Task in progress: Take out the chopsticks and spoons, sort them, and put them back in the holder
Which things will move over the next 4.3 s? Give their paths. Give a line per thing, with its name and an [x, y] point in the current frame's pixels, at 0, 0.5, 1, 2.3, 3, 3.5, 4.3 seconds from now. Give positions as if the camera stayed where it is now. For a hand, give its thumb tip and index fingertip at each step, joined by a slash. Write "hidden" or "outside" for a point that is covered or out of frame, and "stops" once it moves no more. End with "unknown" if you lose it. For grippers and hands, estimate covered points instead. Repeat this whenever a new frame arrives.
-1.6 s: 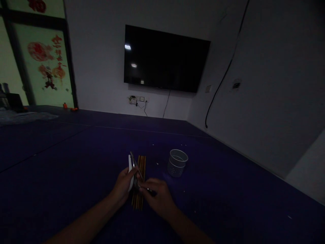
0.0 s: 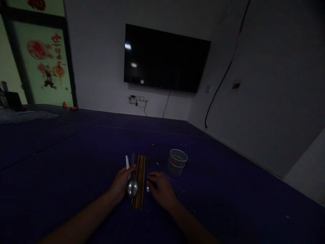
white ceramic soup spoon: [128, 169] [128, 170] [129, 172] [129, 174] [130, 175] [130, 175] [140, 173]
larger metal spoon: [133, 179] [133, 178] [135, 177] [155, 175] [155, 177] stops
left hand: [138, 165]/[136, 171] [138, 165]/[136, 170] [140, 166]/[137, 174] [136, 163]/[138, 169] [136, 164]/[138, 169] [136, 163]/[139, 169] [138, 164]/[148, 164]
right hand: [148, 182]/[144, 179] [147, 183]/[142, 179] [143, 184]/[140, 174] [158, 177]/[150, 175] [157, 179]/[154, 183] [156, 179]/[153, 183] [141, 186]/[140, 173]

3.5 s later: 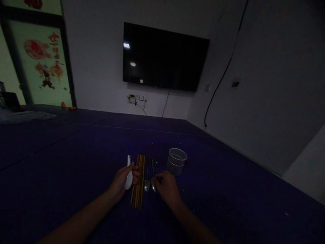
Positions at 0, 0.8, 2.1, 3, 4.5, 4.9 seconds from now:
white ceramic soup spoon: [129, 174] [139, 172] [160, 174] stops
left hand: [136, 163]/[138, 168] [138, 164]/[147, 163] [143, 180]/[144, 172] [144, 183]/[148, 172] [146, 186]/[151, 178] unknown
right hand: [156, 178]/[152, 182] [140, 185]/[140, 173] [161, 175]/[158, 171] [164, 177]/[162, 178] [151, 181]/[151, 180] [161, 176]/[160, 175]

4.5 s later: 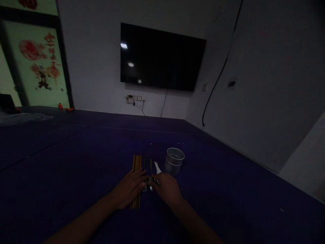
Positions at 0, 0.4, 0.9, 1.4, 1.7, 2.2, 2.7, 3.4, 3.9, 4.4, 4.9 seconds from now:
pair of wooden chopsticks: [133, 181] [133, 181] [133, 181] [133, 181] [133, 181] [133, 181] [133, 181] [130, 181] [127, 181] stops
right hand: [150, 181]/[150, 180] [160, 176]/[159, 175] [159, 176]/[159, 176] [158, 175]/[158, 175] [153, 175]/[150, 174] [149, 180]/[146, 185] [148, 181]/[145, 186] stops

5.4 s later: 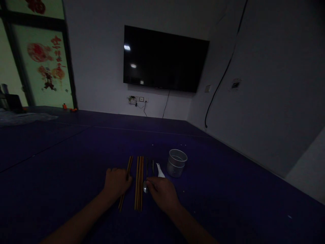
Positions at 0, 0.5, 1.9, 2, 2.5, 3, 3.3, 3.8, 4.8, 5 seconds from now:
pair of wooden chopsticks: [126, 182] [125, 182] [124, 182] [124, 182] [122, 178] [156, 176] [203, 166] [193, 153] [190, 154] [190, 154]
left hand: [130, 175]/[125, 179] [128, 175]/[125, 179] [130, 173]/[124, 178] [128, 174]/[124, 179] [126, 170]/[123, 175] [146, 184]/[145, 187] [138, 179]/[142, 175] [139, 175]/[143, 174] [138, 176]/[137, 178] [138, 178]/[138, 179]
right hand: [148, 182]/[145, 185] [149, 182]/[146, 189] [149, 182]/[147, 190] [149, 182]/[147, 190] [149, 181]/[146, 188] [151, 175]/[144, 178] [199, 163]/[189, 161] [192, 151]/[186, 154] [156, 174]/[154, 180] [152, 176]/[152, 185]

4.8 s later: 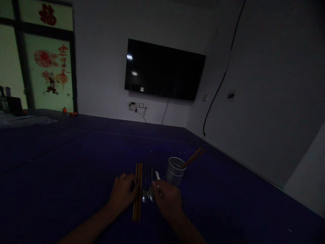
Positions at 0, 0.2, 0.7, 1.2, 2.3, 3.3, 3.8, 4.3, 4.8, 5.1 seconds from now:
pair of wooden chopsticks: [136, 190] [136, 191] [136, 191] [132, 190] [128, 190] [126, 190] [141, 186] [183, 178] [197, 163] [191, 162]
left hand: [136, 185]/[136, 187] [137, 187]/[136, 188] [136, 188]/[135, 190] [133, 189]/[133, 190] [131, 184]/[128, 187] [128, 186]/[126, 190] [141, 188]/[138, 193] [145, 191]/[144, 186] [143, 185]/[143, 186] [143, 184]/[143, 187]
right hand: [155, 183]/[153, 189] [151, 184]/[150, 194] [151, 184]/[151, 196] [152, 185]/[151, 195] [150, 186]/[150, 197] [149, 186]/[150, 197] [150, 183]/[145, 190] [184, 174]/[172, 177] [193, 161]/[187, 165] [187, 162]/[183, 168]

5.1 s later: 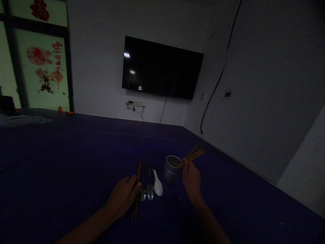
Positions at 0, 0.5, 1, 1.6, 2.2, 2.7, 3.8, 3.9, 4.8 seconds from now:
pair of wooden chopsticks: [137, 190] [137, 190] [137, 190] [136, 190] [133, 191] [130, 191] [128, 190] stops
left hand: [140, 183]/[140, 186] [140, 183]/[139, 186] [137, 186]/[133, 194] [138, 194]/[132, 203] [135, 197]/[131, 203] [134, 188]/[126, 195] [130, 187]/[126, 193] stops
right hand: [184, 160]/[181, 166] [181, 160]/[184, 165] [156, 178]/[160, 189] [148, 183]/[151, 195] stops

